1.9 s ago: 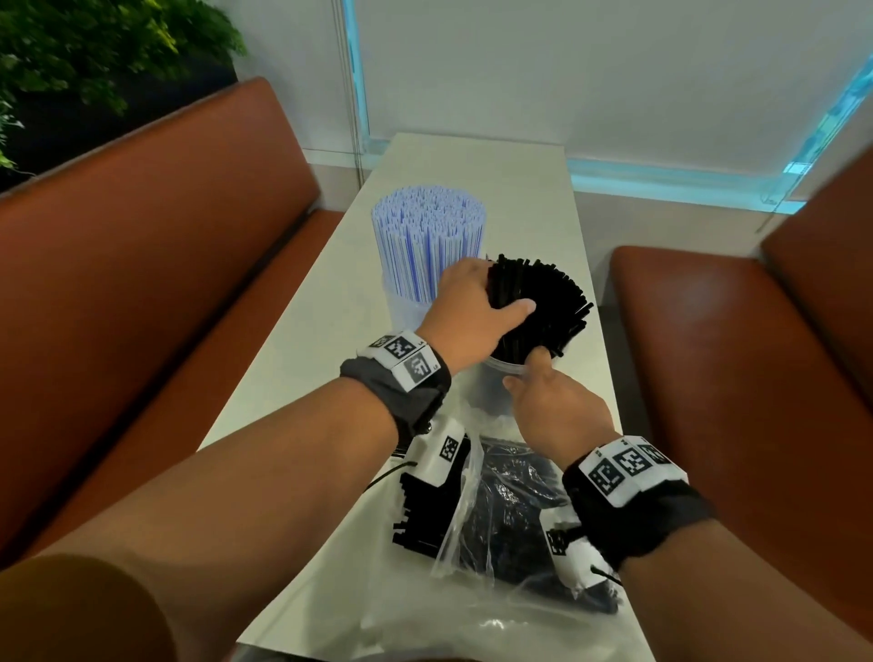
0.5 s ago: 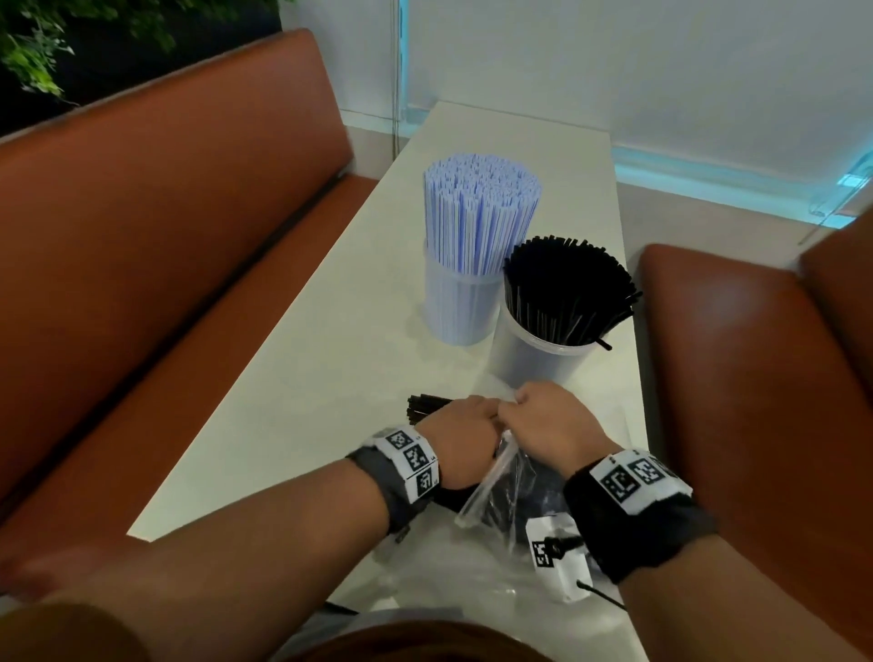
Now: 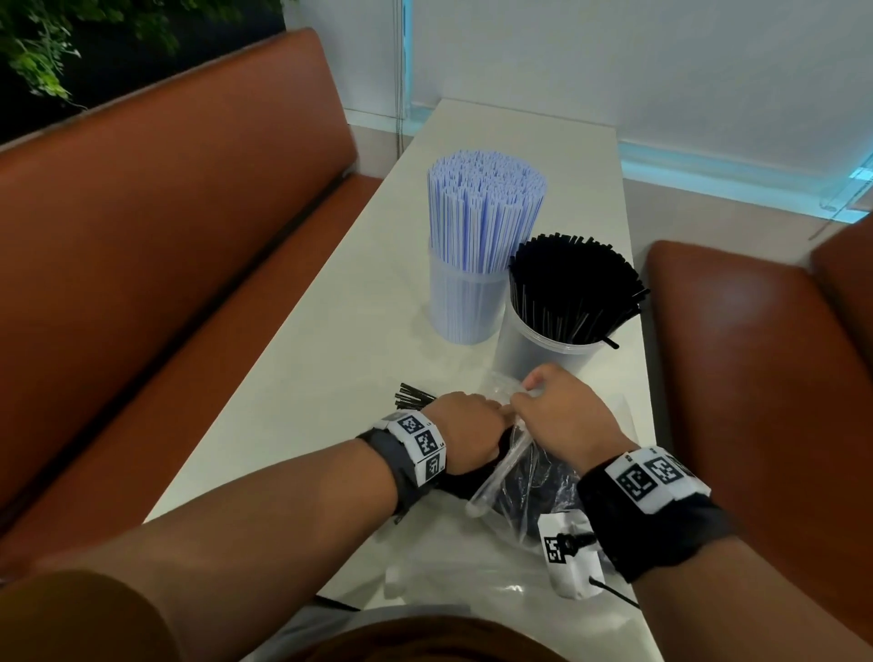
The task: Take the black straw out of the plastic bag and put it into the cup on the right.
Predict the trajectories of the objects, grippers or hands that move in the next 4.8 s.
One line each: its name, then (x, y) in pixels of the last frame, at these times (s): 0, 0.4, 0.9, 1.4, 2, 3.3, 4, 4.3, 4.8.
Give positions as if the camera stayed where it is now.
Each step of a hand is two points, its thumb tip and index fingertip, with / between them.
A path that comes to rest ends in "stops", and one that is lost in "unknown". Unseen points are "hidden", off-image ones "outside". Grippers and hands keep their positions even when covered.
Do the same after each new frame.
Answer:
bundle of black straws: (471, 420) (463, 429) (422, 396) (409, 378) (439, 295) (509, 254) (550, 249) hidden hidden
left hand: (496, 439)/(497, 419) (491, 450)/(486, 421) (426, 407)/(442, 393) (409, 390)/(423, 366) (476, 256)/(465, 222) (530, 170)/(524, 160) (576, 198)/(568, 188) (591, 277)/(562, 228) (583, 326)/(585, 265)
right hand: (517, 394)/(525, 391) (518, 388)/(520, 388) (524, 388)/(526, 382) (512, 321)/(492, 331) (550, 326)/(504, 343) (537, 388)/(536, 333) (562, 344)/(565, 353) (561, 345)/(564, 352) (572, 352)/(565, 347)

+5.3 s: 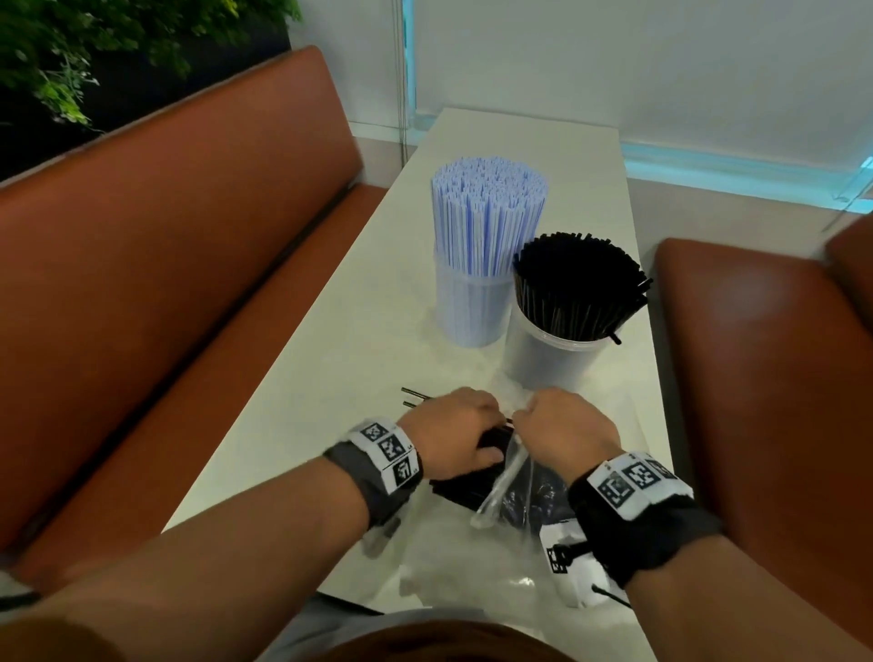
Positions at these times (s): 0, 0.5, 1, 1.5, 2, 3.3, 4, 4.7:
bundle of black straws: hidden (476, 425) (419, 400) (418, 393) (435, 386) (489, 296) (537, 212) hidden
left hand: (498, 450)/(500, 419) (511, 448)/(506, 431) (417, 406)/(437, 394) (403, 399)/(415, 384) (479, 388)/(492, 362) (523, 268)/(505, 240) (554, 164)/(538, 160) (625, 253)/(570, 160)
right hand: (519, 411)/(530, 420) (533, 400)/(542, 416) (543, 402)/(548, 403) (508, 336)/(490, 339) (525, 320)/(498, 335) (486, 378)/(496, 384) (560, 353)/(574, 355) (560, 353)/(576, 357)

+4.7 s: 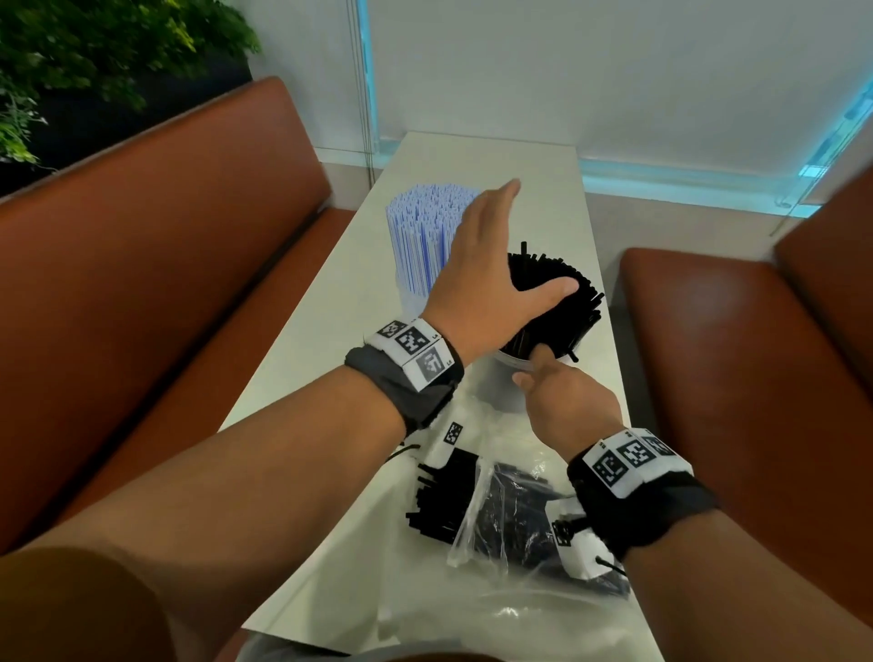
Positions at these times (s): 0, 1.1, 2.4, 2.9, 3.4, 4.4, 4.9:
bundle of black straws: hidden (441, 452) (362, 406) (388, 405) (397, 331) (424, 313) (453, 278)
left hand: (569, 276)/(513, 190) (483, 491)/(483, 454) (349, 421)/(357, 406) (411, 410)/(418, 389) (421, 320)/(419, 310) (453, 307)/(445, 292) (473, 251)/(476, 233)
right hand: (523, 372)/(538, 375) (500, 433)/(504, 445) (473, 363)/(471, 350) (485, 347)/(460, 370) (502, 344)/(461, 367) (429, 407)/(435, 410) (519, 377)/(530, 359)

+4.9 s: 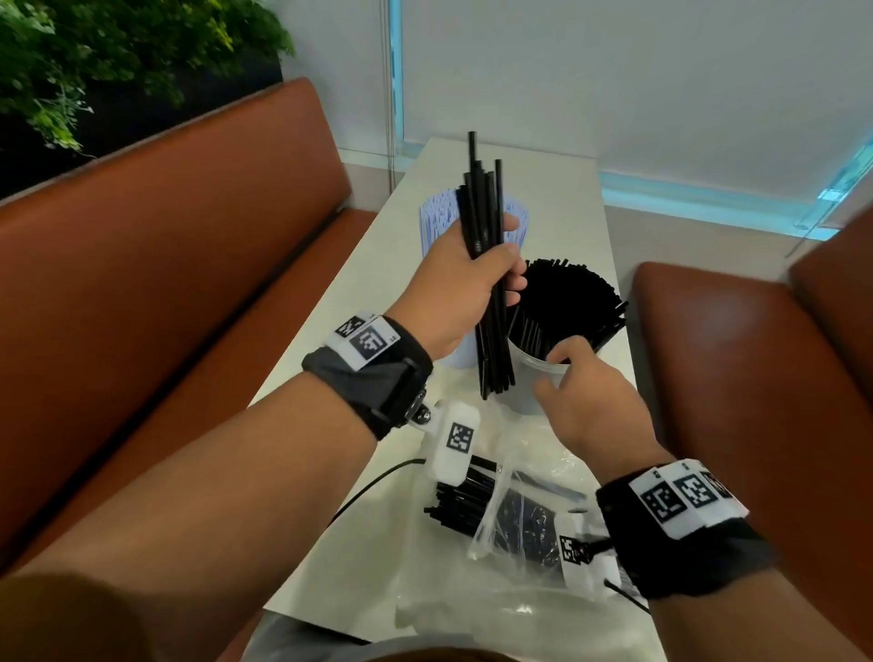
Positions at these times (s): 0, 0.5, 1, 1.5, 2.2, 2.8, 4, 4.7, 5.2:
bundle of black straws: (487, 277) (529, 252) (552, 301) hidden hidden hidden hidden hidden hidden
bundle of black straws: hidden hidden hidden hidden hidden hidden (482, 482) (439, 441) (399, 413)
left hand: (508, 253)/(512, 235) (539, 224)/(539, 215) (580, 311)/(559, 271) (582, 281)/(589, 249) (586, 325)/(585, 268) (602, 301)/(611, 272) (492, 503)/(502, 463) (430, 443)/(446, 429) (380, 429)/(395, 407)
right hand: (542, 378)/(553, 361) (545, 366)/(557, 377) (544, 369)/(557, 378) (544, 366)/(557, 378) (548, 376)/(552, 367) (544, 370)/(550, 366) (521, 443)/(523, 458) (534, 419)/(525, 399) (514, 371)/(499, 361)

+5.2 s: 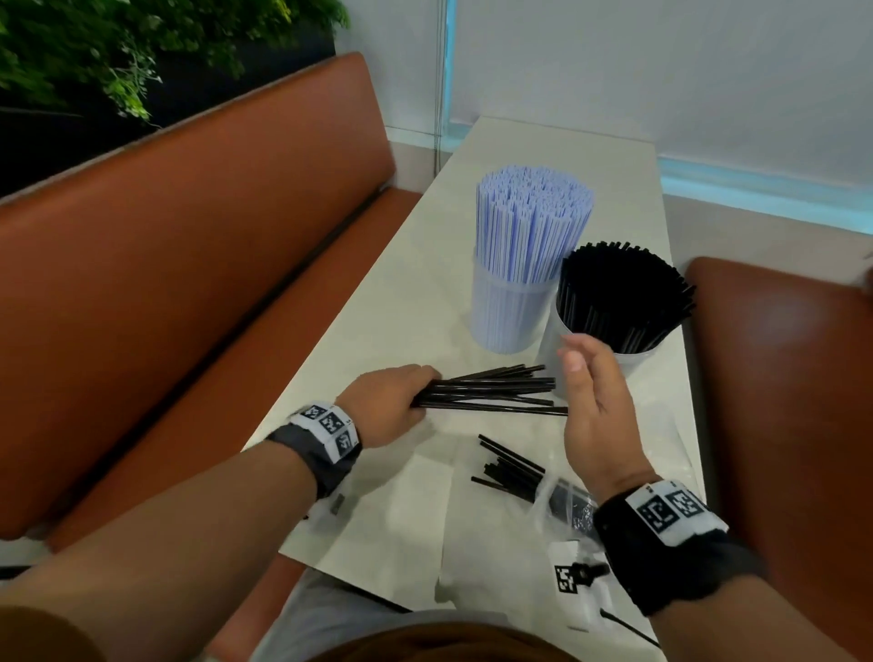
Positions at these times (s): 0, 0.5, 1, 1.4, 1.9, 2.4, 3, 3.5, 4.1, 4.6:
bundle of black straws: (443, 392) (486, 393) (512, 298) (537, 298) (576, 317) (593, 233) hidden hidden hidden hidden
left hand: (424, 406)/(440, 385) (528, 399)/(536, 378) (542, 272)/(535, 253) (570, 285)/(555, 267) (610, 290)/(607, 277) (609, 185)/(602, 175) (635, 298)/(617, 281) (651, 317)/(655, 270) (527, 346)/(527, 348) (549, 493)/(539, 487)
right hand: (574, 356)/(555, 345) (565, 345)/(550, 367) (613, 335)/(549, 350) (591, 334)/(541, 345) (546, 390)/(558, 399) (605, 359)/(610, 362) (600, 358)/(613, 370) (606, 359)/(606, 357) (538, 413)/(576, 420) (569, 412)/(566, 425)

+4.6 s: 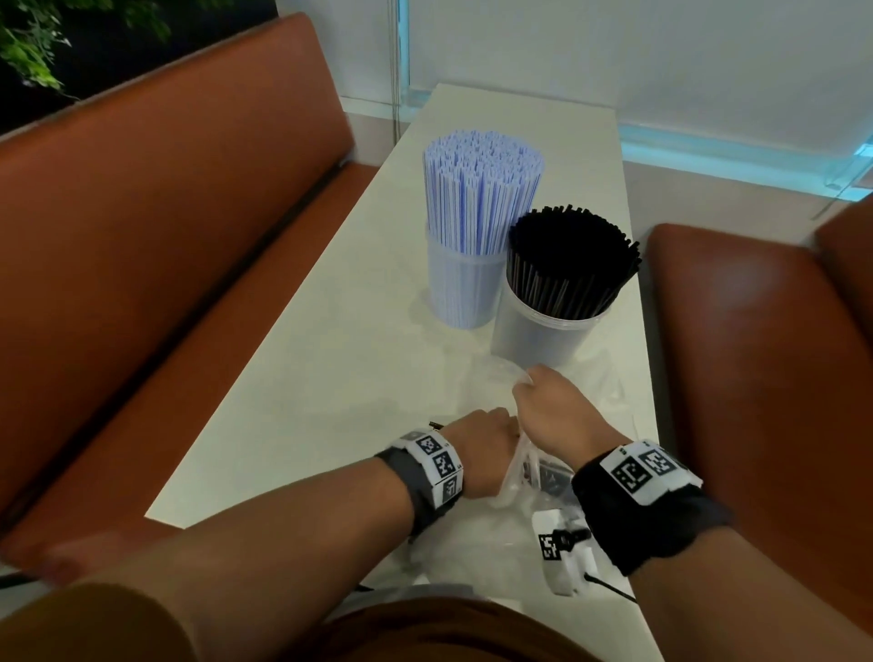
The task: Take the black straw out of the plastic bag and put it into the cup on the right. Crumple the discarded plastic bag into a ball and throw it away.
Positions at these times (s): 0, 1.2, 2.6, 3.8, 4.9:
clear plastic bag: (511, 491) (505, 482) (505, 482) (505, 482) (529, 484)
bundle of black straws: (510, 461) (447, 357) (509, 235) hidden hidden
left hand: (509, 464)/(498, 459) (494, 365)/(489, 352) (537, 182)/(537, 193) (588, 296)/(595, 242) (483, 388)/(484, 388)
right hand: (525, 383)/(523, 396) (539, 303)/(505, 313) (519, 356)/(532, 329) (555, 332)/(560, 325) (597, 396)/(605, 419)

